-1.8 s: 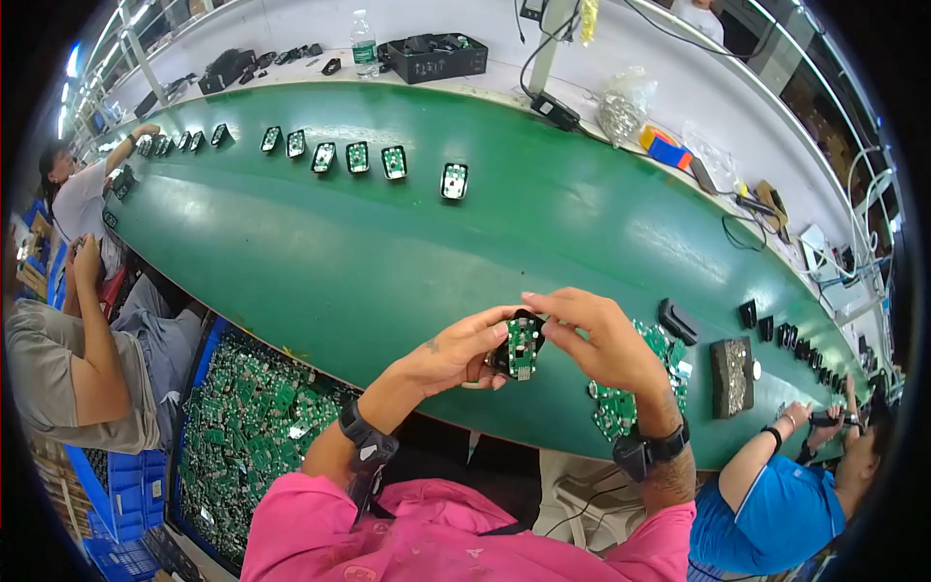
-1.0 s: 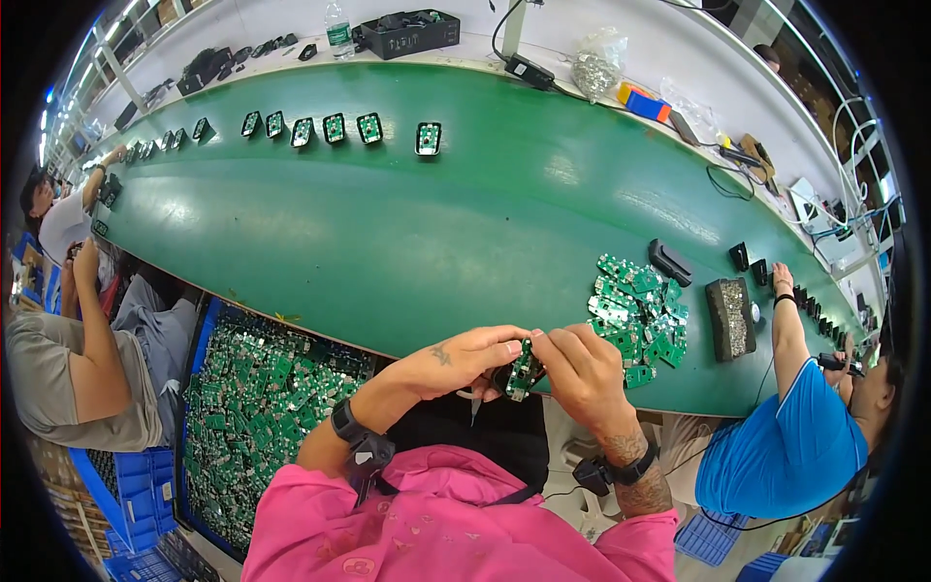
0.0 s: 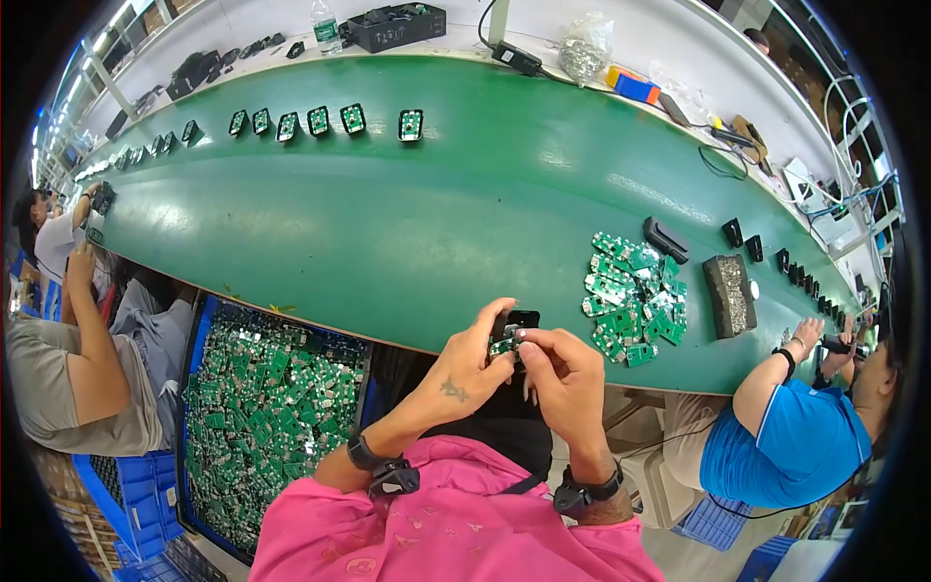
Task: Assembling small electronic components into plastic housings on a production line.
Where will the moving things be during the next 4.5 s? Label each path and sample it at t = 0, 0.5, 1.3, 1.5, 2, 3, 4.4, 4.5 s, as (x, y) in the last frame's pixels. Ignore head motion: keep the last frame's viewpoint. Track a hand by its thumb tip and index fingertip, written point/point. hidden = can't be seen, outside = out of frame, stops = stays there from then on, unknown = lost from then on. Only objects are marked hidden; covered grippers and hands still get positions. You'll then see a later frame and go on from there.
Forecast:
black plastic housing: (519, 324) (505, 325) (522, 342) (517, 334) (498, 339) (518, 357) (446, 119) (432, 122)
green circuit board: (508, 343) (506, 353) (523, 362) (518, 354) (514, 368) (519, 368) (447, 119) (433, 122)
left hand: (512, 354)/(509, 304) (501, 364)/(489, 292) (505, 388)/(504, 303) (502, 376)/(495, 298) (501, 352)/(506, 314) (501, 383)/(515, 326) (435, 121)/(435, 105) (418, 120)/(419, 103)
right hand: (533, 344)/(528, 336) (532, 362)/(536, 362) (527, 383)/(530, 384) (523, 372)/(528, 372) (529, 367)/(532, 366) (528, 357)/(538, 374) (503, 329)/(510, 321) (497, 326)/(503, 321)

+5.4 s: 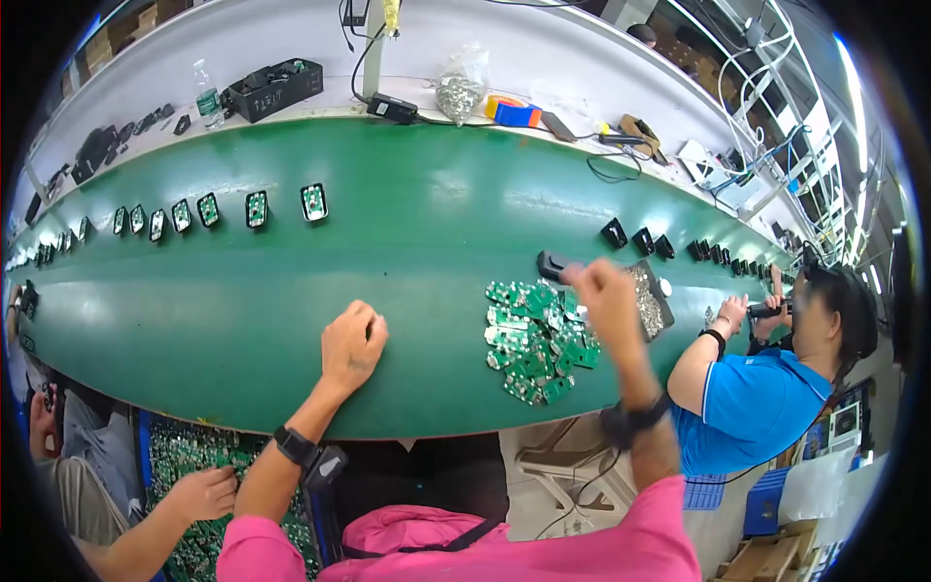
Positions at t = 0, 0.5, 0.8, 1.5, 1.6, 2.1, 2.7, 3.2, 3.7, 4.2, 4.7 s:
black plastic housing: (614, 233) (619, 234) (426, 387) (404, 430) (408, 431) (419, 429) (415, 426) (420, 427) (420, 427) (430, 436) (422, 431)
green circuit board: hidden hidden hidden hidden hidden (575, 339) (454, 447) (449, 452) (456, 443) (457, 436) (438, 436)
left hand: (383, 317)/(374, 324) (401, 329)/(392, 330) (426, 392)/(428, 374) (400, 423)/(404, 401) (406, 431)/(408, 403) (417, 431)/(418, 399) (429, 434)/(416, 394) (437, 435)/(421, 394) (434, 439)/(423, 397) (446, 464)/(438, 410) (434, 447)/(426, 407)
right hand: (570, 283)/(582, 288) (622, 244)/(625, 238) (442, 418)/(444, 375) (571, 317)/(568, 292) (577, 303)/(569, 280) (577, 349)/(578, 349) (453, 454)/(443, 453) (449, 457)/(444, 464) (457, 450)/(453, 456) (459, 443)/(458, 450) (455, 435)/(454, 425)

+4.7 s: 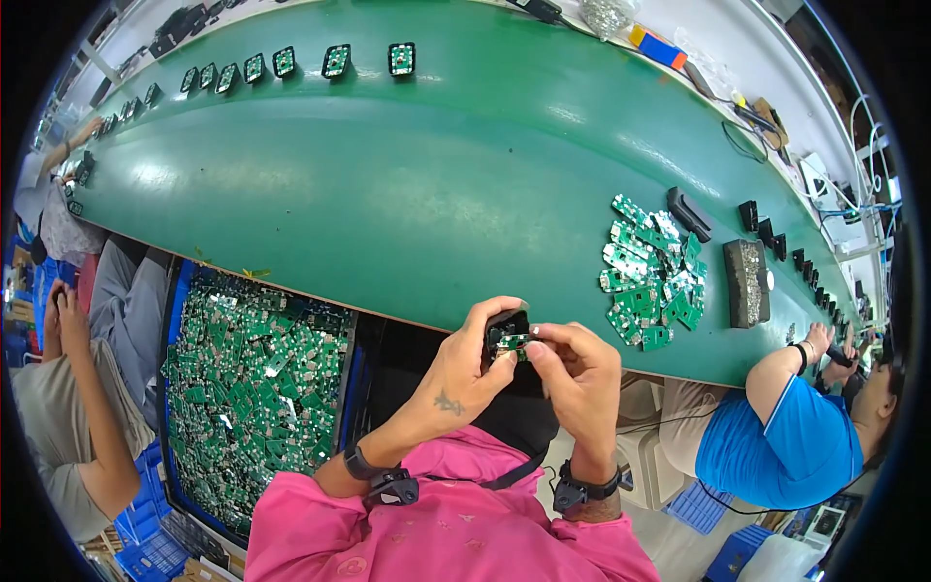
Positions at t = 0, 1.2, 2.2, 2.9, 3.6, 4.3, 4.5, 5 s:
black plastic housing: (506, 330) (513, 339) (518, 345) (524, 353) (500, 330) (539, 358) (531, 338) (529, 343)
green circuit board: (516, 343) (512, 355) (517, 368) (518, 378) (508, 355) (535, 392) (533, 378) (530, 346)
left hand: (508, 355)/(512, 305) (519, 360)/(515, 309) (511, 377)/(520, 312) (513, 381)/(520, 319) (512, 366)/(505, 294) (532, 365)/(553, 313) (525, 353)/(528, 287) (517, 350)/(527, 302)
right hand: (537, 347)/(539, 335) (524, 351)/(524, 344) (534, 381)/(539, 380) (531, 385)/(538, 385) (557, 352)/(559, 348) (547, 369)/(552, 387) (542, 357)/(555, 367) (550, 324)/(559, 331)

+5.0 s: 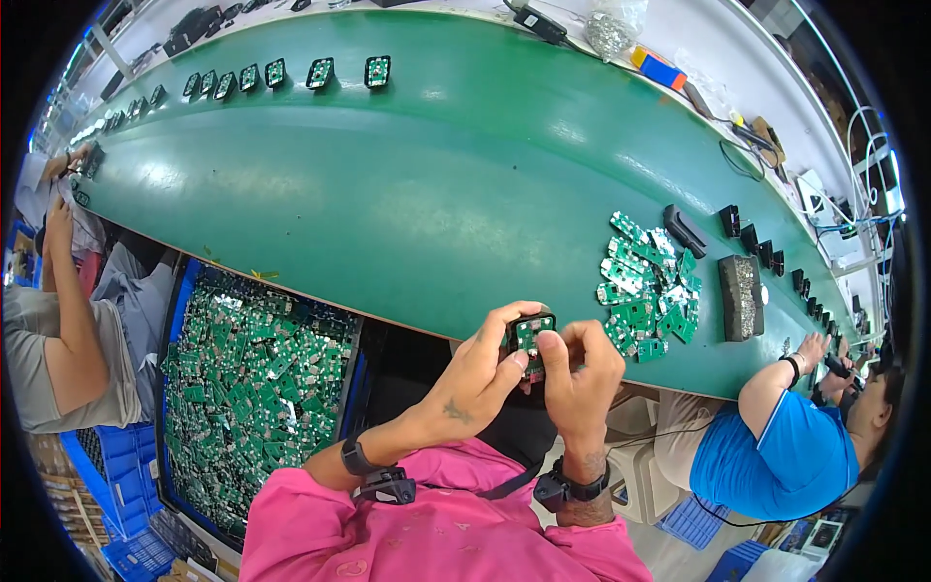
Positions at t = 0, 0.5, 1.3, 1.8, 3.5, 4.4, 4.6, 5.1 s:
black plastic housing: (531, 340) (534, 337) (531, 327) (517, 226) (427, 82) stops
green circuit board: (532, 343) (535, 337) (530, 327) (516, 222) (427, 82) stops
black plastic housing: (730, 220) (730, 220) (730, 220) (730, 220) (530, 294) (503, 327) (506, 332) (507, 316)
left hand: (518, 355)/(529, 309) (515, 345)/(528, 310) (512, 336)/(515, 287) (500, 226)/(522, 224) (498, 281)/(511, 267) (485, 311)/(510, 299) (487, 313)/(511, 301) (511, 353)/(511, 298)
right hand: (551, 329)/(559, 337) (540, 332)/(548, 300) (536, 322)/(537, 286) (531, 294)/(538, 267) (618, 228)/(629, 206) (552, 327)/(549, 347) (552, 326)/(549, 344) (543, 341)/(543, 338)

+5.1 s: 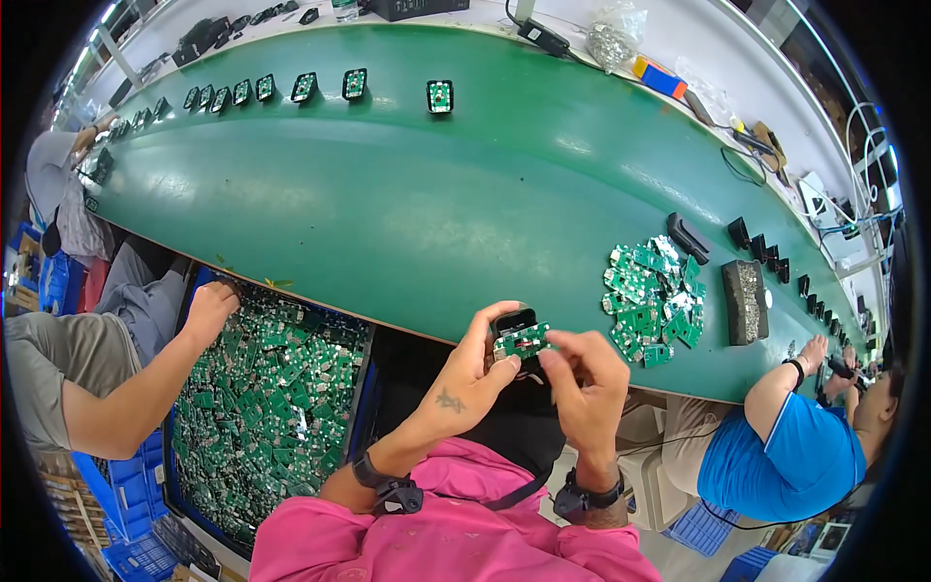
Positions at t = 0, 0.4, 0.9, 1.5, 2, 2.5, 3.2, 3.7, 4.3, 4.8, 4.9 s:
black plastic housing: (514, 324) (524, 340) (521, 344) (538, 353) (565, 320) (560, 342) (541, 362) (532, 350) (534, 312) (459, 105) (459, 108)
green circuit board: (522, 342) (528, 356) (527, 358) (538, 371) (570, 340) (579, 350) (538, 373) (531, 353) (534, 311) (459, 105) (459, 108)
left hand: (519, 361)/(518, 307) (524, 373)/(523, 321) (511, 381)/(516, 314) (512, 394)/(532, 328) (539, 366)/(551, 318) (544, 371)/(569, 322) (523, 389)/(543, 327) (522, 364)/(531, 316) (520, 319)/(529, 281) (452, 106)/(456, 87) (441, 107)/(444, 87)
right hand: (549, 349)/(549, 346) (539, 360)/(533, 356) (542, 374)/(542, 374) (546, 382)/(548, 382) (580, 348)/(575, 354) (588, 344)/(577, 363) (548, 361)/(560, 377) (545, 346)/(560, 352) (543, 311)/(549, 278) (524, 305)/(533, 293) (520, 311)/(526, 296)

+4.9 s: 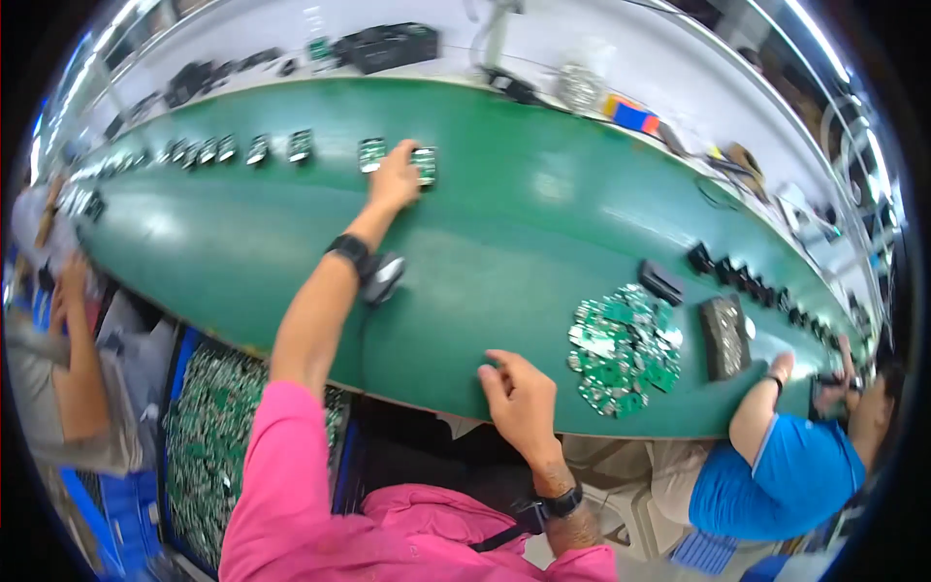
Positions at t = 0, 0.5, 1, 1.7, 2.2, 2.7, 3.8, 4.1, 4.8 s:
black plastic housing: (422, 166) (397, 165) stops
green circuit board: (422, 166) (397, 165) stops
black plastic housing: (700, 258) (691, 249) (541, 408) (468, 428) (462, 406) (459, 412) (462, 411) (462, 411) (453, 410)
green circuit board: hidden hidden hidden hidden (518, 425) (499, 431) (491, 431) (479, 418) (470, 420)
left hand: (404, 167)/(406, 146) (416, 359)/(421, 330) (516, 405)/(516, 362) (478, 404)/(491, 380) (479, 421)/(475, 376) (481, 429)/(472, 381) (481, 430)/(473, 378) (478, 433)/(476, 385) (462, 430)/(459, 381)
right hand: (484, 372)/(490, 356) (697, 260)/(703, 232) (544, 441)/(546, 381) (653, 272)/(656, 256) (541, 421)/(538, 423) (522, 427)/(520, 437) (513, 425)/(510, 434) (501, 419)/(506, 420) (492, 430)/(496, 431)

